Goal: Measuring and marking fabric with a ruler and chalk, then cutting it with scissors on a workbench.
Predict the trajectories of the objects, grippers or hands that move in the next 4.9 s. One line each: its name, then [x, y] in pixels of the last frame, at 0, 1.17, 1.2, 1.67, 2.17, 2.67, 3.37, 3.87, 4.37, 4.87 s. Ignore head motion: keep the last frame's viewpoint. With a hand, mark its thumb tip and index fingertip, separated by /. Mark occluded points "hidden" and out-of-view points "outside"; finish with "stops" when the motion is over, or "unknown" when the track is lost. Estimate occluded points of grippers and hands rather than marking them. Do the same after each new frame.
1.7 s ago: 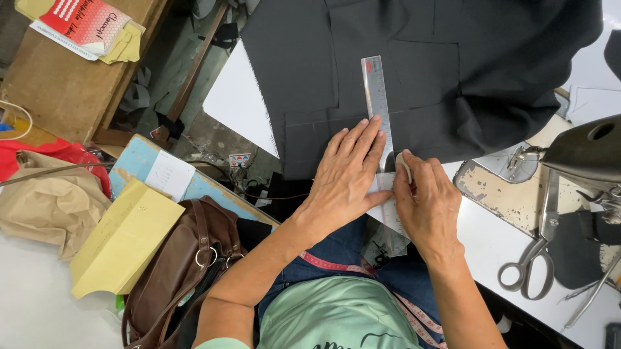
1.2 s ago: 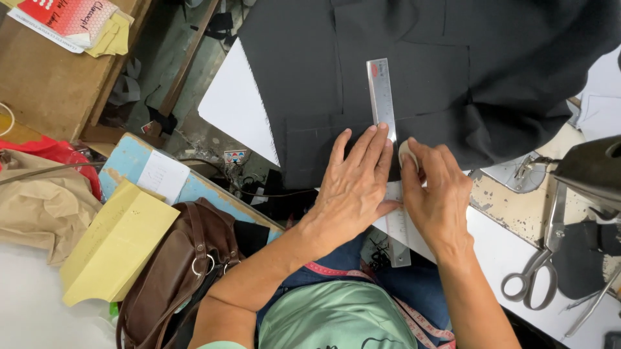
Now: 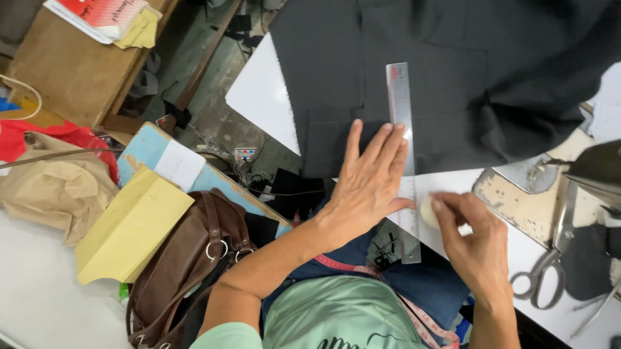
metal ruler: [407, 163] [590, 299] [592, 297] [604, 266] [597, 268] stops
white tailor's chalk: [430, 210] outside outside [607, 322] [615, 285] stops
large black fabric: [432, 78] [432, 78] [432, 78] [432, 78] [432, 78] [422, 95] [423, 105] [423, 109] [424, 94] [422, 94]
left hand: [415, 208]/[406, 142] [458, 222]/[450, 156] [459, 222]/[450, 156] [460, 221]/[452, 155] [462, 221]/[454, 157] [303, 112]/[308, 99] [321, 118]/[315, 111] [315, 118]/[318, 111] [403, 156]/[405, 112] [402, 156]/[402, 114]
right hand: [439, 209]/[434, 208] outside outside [617, 295]/[616, 296] unknown

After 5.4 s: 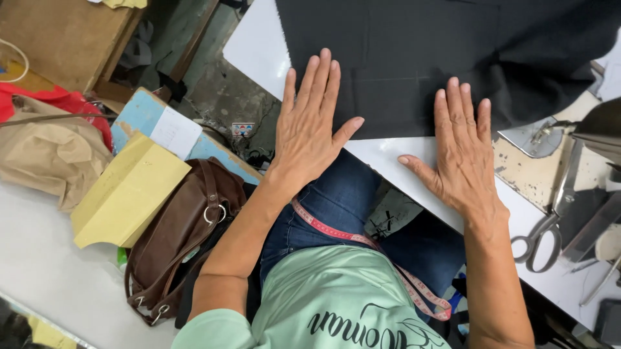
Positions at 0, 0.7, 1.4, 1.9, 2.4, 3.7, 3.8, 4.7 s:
large metal scissors: [556, 208] [558, 210] [465, 234] [446, 196] [439, 198] [443, 190] [441, 191] [435, 176]
left hand: [365, 117]/[340, 62] [404, 122]/[416, 120] [410, 123]/[419, 124] [410, 122]/[420, 123] [412, 123]/[418, 123] [409, 105]/[404, 59] stops
right hand: [402, 158]/[442, 94] [530, 254]/[551, 240] [478, 293]/[473, 284] [459, 251]/[446, 241] [446, 254]/[442, 242] [447, 248]/[442, 236] [445, 250]/[441, 238] [438, 233]/[436, 221]

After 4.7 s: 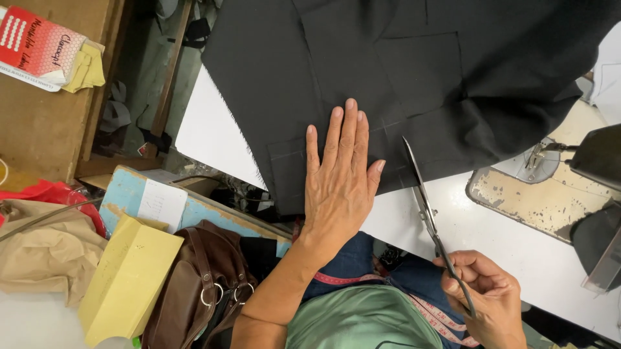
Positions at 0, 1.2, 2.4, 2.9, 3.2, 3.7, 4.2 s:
large metal scissors: [429, 219] [426, 202] [421, 188] [441, 252] [381, 229] [513, 232] [460, 243]
large black fabric: [388, 87] [388, 87] [388, 87] [369, 94] [359, 97] [346, 102] [349, 89]
right hand: [445, 279]/[441, 261] [440, 255]/[436, 242] [435, 240]/[434, 230] [459, 332]/[458, 306] [400, 293]/[402, 280] [520, 293]/[519, 280] [470, 306]/[471, 292]

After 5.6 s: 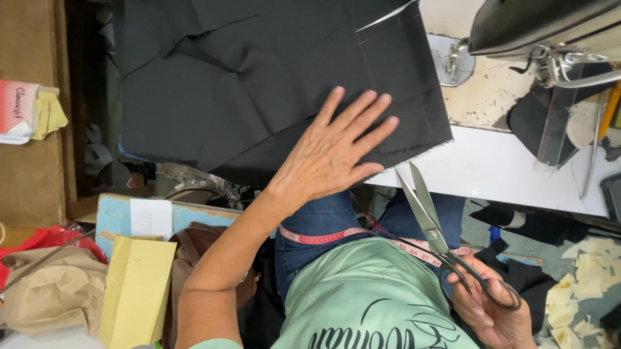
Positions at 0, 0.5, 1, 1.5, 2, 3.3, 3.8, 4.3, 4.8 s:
large metal scissors: [432, 233] [431, 237] [411, 217] [410, 212] [408, 212] [392, 182] [386, 153] [382, 142] [377, 130]
large black fabric: [277, 73] [272, 53] stops
left hand: [384, 166]/[400, 119] [379, 142]/[389, 93] [357, 134]/[355, 83] [357, 134]/[352, 82] [357, 134]/[352, 81] [354, 135]/[349, 79] [354, 136]/[344, 77] stops
right hand: [490, 281]/[455, 267] [486, 283]/[451, 272] [439, 272]/[424, 256] [441, 265]/[425, 248] [428, 270]/[424, 254] [409, 221]/[402, 216] [406, 199]/[397, 192] [402, 187]/[393, 184] [394, 178]/[387, 176]

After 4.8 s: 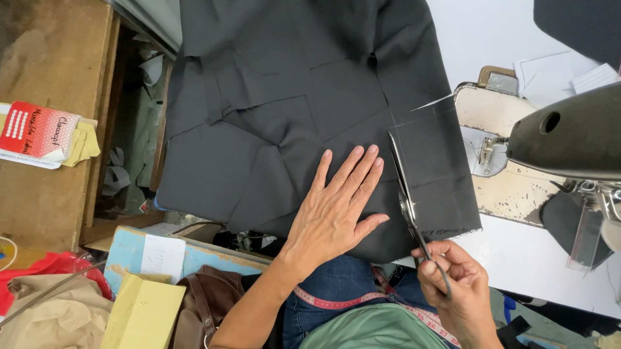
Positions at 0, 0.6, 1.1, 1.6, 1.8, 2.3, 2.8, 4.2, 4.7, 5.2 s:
large metal scissors: [408, 206] [403, 191] [401, 187] [402, 186] [402, 187] [401, 185] [400, 187] [430, 229] [426, 224] [432, 225]
large black fabric: [310, 116] [310, 116] [310, 116] [310, 116] [310, 116] [310, 116] [310, 116] [320, 145] [316, 143] [321, 140]
left hand: [389, 214]/[383, 160] [387, 214]/[381, 159] [387, 213]/[381, 159] [387, 216]/[381, 162] [386, 217]/[382, 165] [385, 217]/[381, 169] [387, 215]/[381, 166] [358, 239]/[381, 172] [357, 240]/[378, 171] [362, 233]/[379, 160]
right hand: [424, 260]/[415, 253] [417, 242]/[411, 235] [415, 238]/[409, 231] [416, 237]/[411, 230] [416, 236]/[411, 230] [417, 228]/[412, 225] [416, 229]/[409, 227] [483, 260]/[467, 252] [478, 263]/[463, 240] [485, 266]/[468, 248]

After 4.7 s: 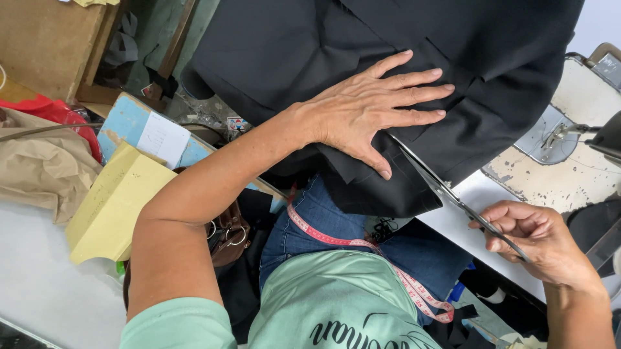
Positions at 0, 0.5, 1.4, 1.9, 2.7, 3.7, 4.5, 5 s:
large metal scissors: [448, 194] [458, 195] [490, 247] [464, 182] [466, 154] [510, 230] [587, 223] [608, 223]
large black fabric: [388, 63] [393, 62] [364, 39] [364, 30] [366, 27] [354, 46] [352, 54] [349, 60]
small black fabric rectangle: hidden hidden [531, 167] [531, 167] [531, 167] [531, 167] [531, 167] [484, 197]
left hand: [387, 181]/[447, 115] [393, 177]/[453, 103] [457, 76]/[457, 56] [459, 82]/[452, 79] [458, 74]/[470, 51] [438, 55]/outside [424, 95]/[432, 43] [430, 95]/[439, 42]
right hand: [486, 243]/[479, 219] [497, 246]/[484, 227] [497, 300]/[476, 283] [489, 239]/[455, 228] [472, 213]/[466, 204] [495, 287]/[507, 279] [571, 255]/[584, 246] [504, 200]/[518, 195]

